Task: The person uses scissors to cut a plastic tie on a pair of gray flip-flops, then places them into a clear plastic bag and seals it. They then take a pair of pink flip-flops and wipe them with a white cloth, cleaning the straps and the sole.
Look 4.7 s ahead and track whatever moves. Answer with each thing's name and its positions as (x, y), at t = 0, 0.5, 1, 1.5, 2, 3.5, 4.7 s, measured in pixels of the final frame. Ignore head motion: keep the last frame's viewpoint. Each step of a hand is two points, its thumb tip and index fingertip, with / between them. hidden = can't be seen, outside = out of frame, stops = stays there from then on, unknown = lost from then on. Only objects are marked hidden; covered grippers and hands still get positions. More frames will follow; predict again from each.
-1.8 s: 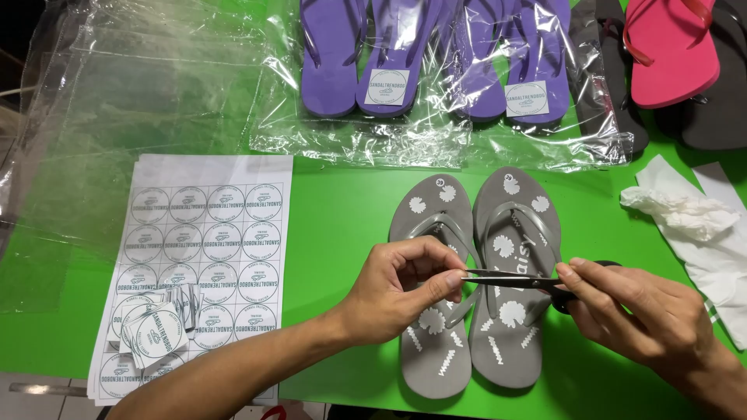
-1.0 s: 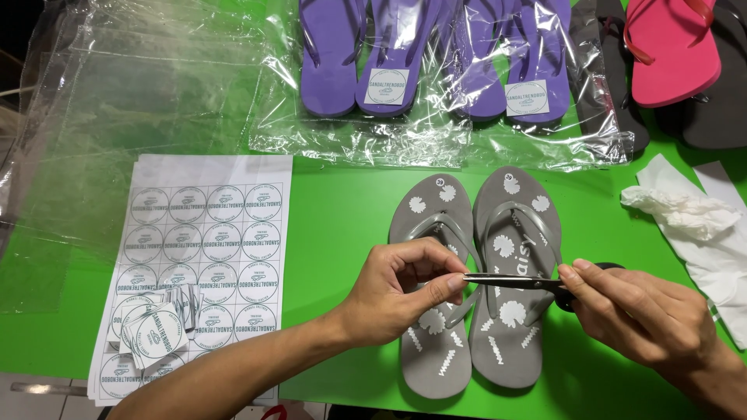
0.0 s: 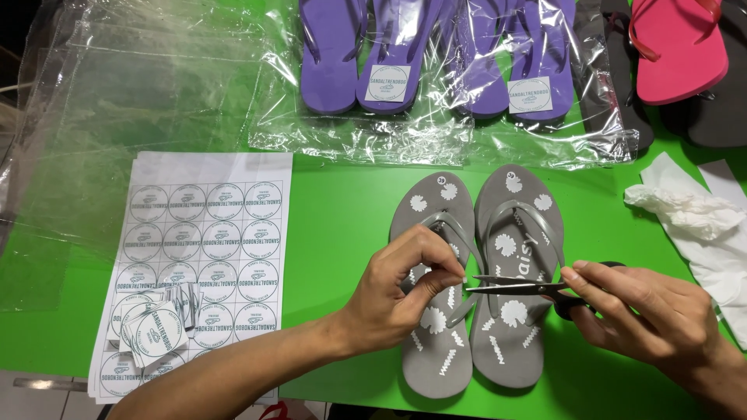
right hand: (575, 295)/(566, 278) (584, 293)/(565, 276) (572, 277)/(568, 275) (574, 273)/(569, 270) (582, 283)/(572, 269) (578, 285)/(570, 274) (582, 298)/(573, 280)

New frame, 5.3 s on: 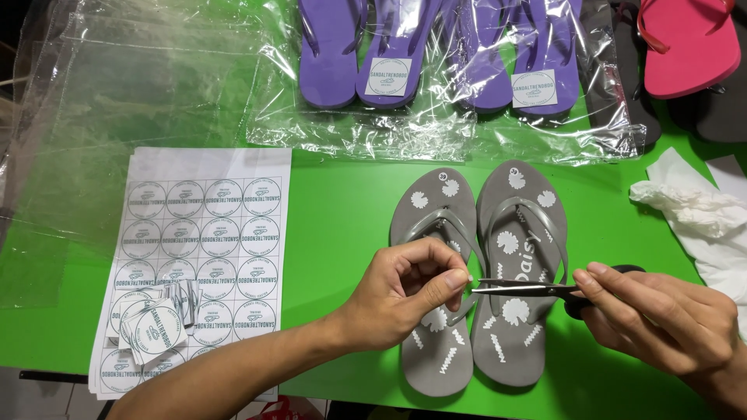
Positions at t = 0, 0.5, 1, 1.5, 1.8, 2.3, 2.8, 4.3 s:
black-handled scissors: (558, 291) (557, 286) (560, 287) (566, 285) (571, 281) (597, 230) (620, 242) (629, 250)
thin plastic tie: (470, 279) (470, 282) (473, 288) (474, 289) (473, 284) (466, 269) (419, 220) hidden
left hand: (462, 278)/(463, 284) (464, 280)/(460, 287) (467, 288)/(465, 295) (468, 289)/(466, 296) (468, 284)/(463, 291) (460, 270)/(459, 275) (416, 223)/(420, 225) (430, 274)/(451, 274)
right hand: (589, 297)/(578, 279) (578, 285)/(580, 277) (577, 276)/(579, 274) (596, 266)/(582, 273) (604, 287)/(593, 270) (606, 269)/(615, 226) (620, 291)/(643, 252) (619, 249)/(625, 242)

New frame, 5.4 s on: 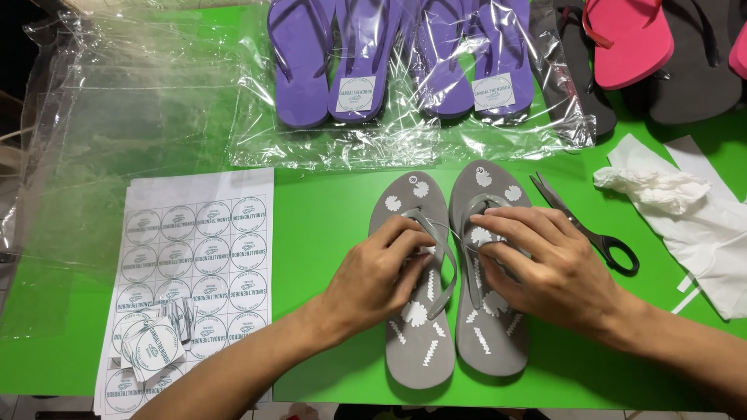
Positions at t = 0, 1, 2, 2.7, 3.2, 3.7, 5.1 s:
thin plastic tie: (441, 228) (452, 252) (450, 259) (450, 262) (448, 263) (450, 268) (449, 262)
left hand: (430, 256)/(429, 243) (435, 272)/(446, 265) (442, 259)/(449, 232) (445, 264)/(437, 238) (445, 265)/(442, 243) (447, 275)/(440, 253) (443, 262)/(441, 260)
right hand: (482, 253)/(485, 249) (475, 262)/(476, 256) (462, 267)/(467, 254) (456, 263)/(451, 264) (457, 261)/(453, 266) (456, 269)/(466, 265) (457, 267)/(459, 257)

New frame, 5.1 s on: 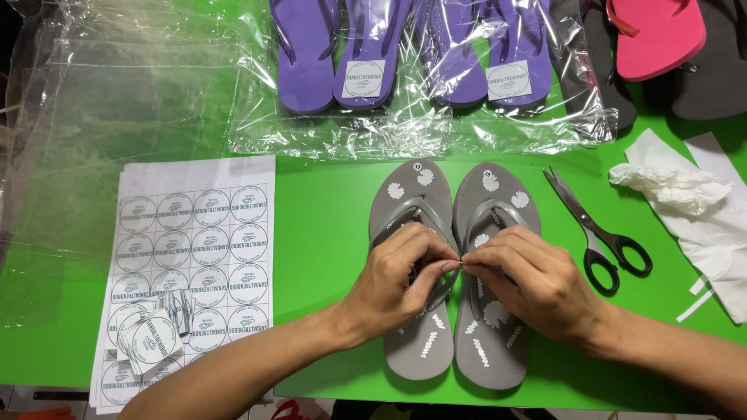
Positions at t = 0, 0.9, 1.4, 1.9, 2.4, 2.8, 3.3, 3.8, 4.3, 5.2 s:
pair of gray daisy flip-flops: (455, 273) (455, 273) (455, 273) (455, 273) (455, 273) (455, 273) (456, 282) (455, 282) (456, 288) (477, 319)
clear plastic bag: (138, 127) (138, 127) (138, 127) (138, 127) (138, 127) (138, 127) (138, 127) (132, 111) (87, 123) (460, 215)
left hand: (453, 262)/(451, 260) (454, 263)/(455, 263) (456, 264)/(455, 254) (456, 265)/(456, 261) (455, 263)/(454, 261) (456, 266)/(458, 250) (370, 167)/(363, 131) (150, 129)/(139, 123) outside (458, 232)/(476, 204)
right hand: (468, 268)/(470, 258) (464, 257)/(465, 272) (467, 250)/(467, 263) (463, 256)/(464, 273) (466, 255)/(463, 268) (475, 251)/(473, 257) (472, 260)/(470, 245) (468, 266)/(462, 244) (468, 268)/(463, 246) (486, 228)/(480, 179)

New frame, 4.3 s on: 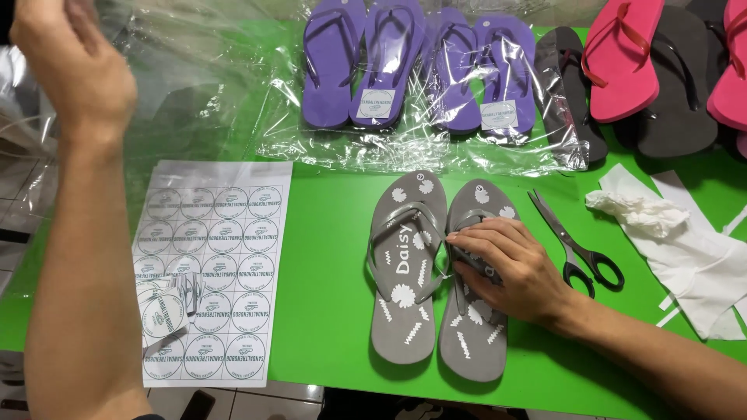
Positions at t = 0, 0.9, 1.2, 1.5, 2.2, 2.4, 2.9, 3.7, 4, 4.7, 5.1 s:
pair of gray daisy flip-flops: (442, 272) (457, 285) (457, 285) (457, 285) (457, 285) (457, 285) (457, 288) (523, 372) (480, 316) (490, 325) (501, 279)
clear plastic bag: (146, 111) (450, 207) (448, 221) (441, 221) (451, 217) (460, 215) (469, 207) (487, 197) (461, 184) (463, 191) (458, 191)
left hand: outside/(90, 6) (447, 224)/(464, 206) (448, 211)/(465, 211) (438, 257)/(456, 195) (391, 237)/(397, 244) (380, 223)/(407, 212) (361, 215)/(378, 195) (395, 234)/(430, 200) (364, 238)/(367, 239) (366, 220)/(413, 176) (353, 223)/(423, 192)
right hand: (455, 264)/(450, 240) (471, 224)/(467, 182) (479, 246)/(486, 240) (489, 305)/(493, 308) (493, 328)/(494, 321) (453, 330)/(440, 283) (452, 286)/(449, 263) (566, 336)/(565, 302) (498, 290)/(492, 265) (493, 284)/(467, 259) (522, 244)/(506, 220)

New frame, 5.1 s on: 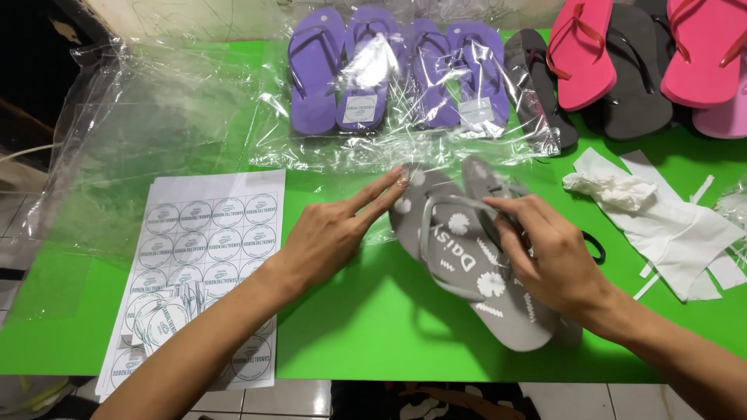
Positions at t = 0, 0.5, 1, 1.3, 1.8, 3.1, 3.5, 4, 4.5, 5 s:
pair of gray daisy flip-flops: (484, 251) (464, 228) (466, 232) (472, 215) (468, 207) (445, 236) (435, 192) (444, 156) (443, 146) (428, 123)
clear plastic bag: (438, 173) (437, 157) (423, 141) (436, 136) (440, 136) (417, 154) (432, 108) (442, 107) (439, 110) (430, 97)
left hand: (345, 218)/(407, 181) (366, 204)/(424, 176) (378, 213)/(445, 184) (356, 211)/(411, 169) (360, 202)/(409, 168) (473, 168)/(479, 166) (549, 195)/(558, 160) (431, 279)/(419, 242) (461, 251)/(433, 220) (476, 271)/(441, 226)
right hand: (503, 223)/(487, 201) (476, 202)/(462, 182) (467, 201)/(454, 182) (492, 187)/(482, 151) (492, 184)/(480, 151) (449, 213)/(447, 215) (449, 166)/(446, 149) (458, 127)/(450, 104) (459, 114)/(450, 92) (444, 88)/(441, 70)

